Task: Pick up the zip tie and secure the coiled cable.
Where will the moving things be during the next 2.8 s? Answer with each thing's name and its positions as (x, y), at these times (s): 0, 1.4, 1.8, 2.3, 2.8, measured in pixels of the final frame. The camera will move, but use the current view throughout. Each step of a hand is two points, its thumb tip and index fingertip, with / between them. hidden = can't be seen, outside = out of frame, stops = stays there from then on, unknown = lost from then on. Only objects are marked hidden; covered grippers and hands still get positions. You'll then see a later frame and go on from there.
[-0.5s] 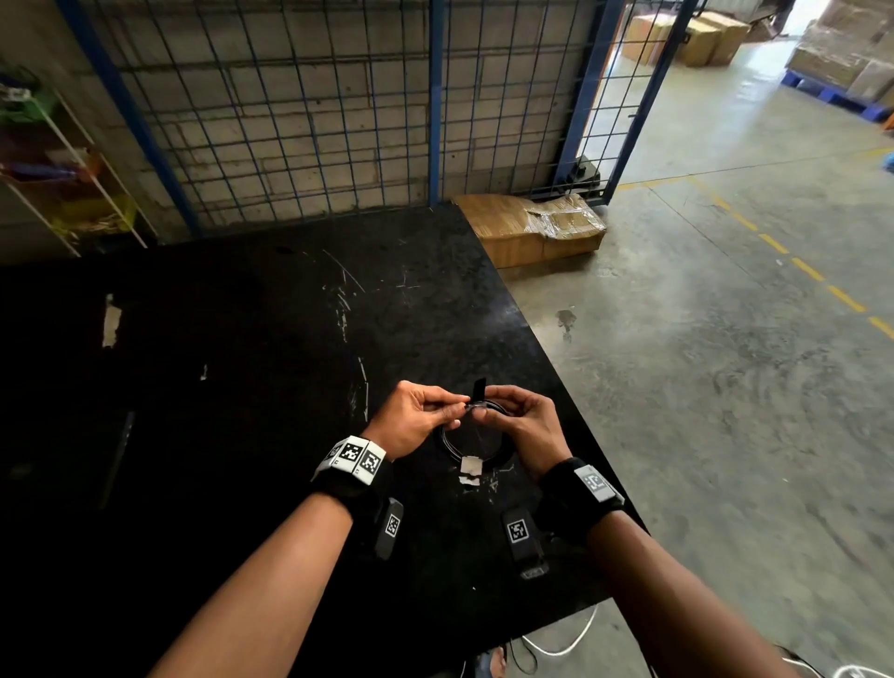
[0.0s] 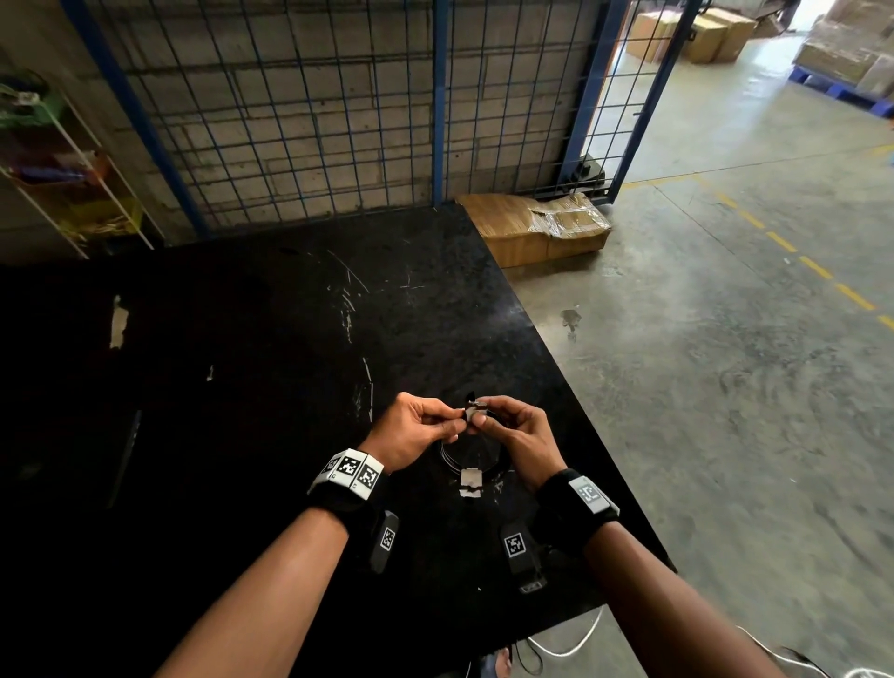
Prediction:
coiled black cable with ties: (472, 445) (453, 447) (434, 387) (402, 408) (398, 415)
left hand: (463, 427)/(469, 416) (449, 424)/(452, 416) (395, 371)/(406, 380) (384, 419)/(390, 405) (374, 415)/(375, 410)
right hand: (477, 419)/(475, 406) (465, 404)/(461, 412) (446, 419)/(445, 398) (431, 392)/(433, 363) (423, 408)/(425, 397)

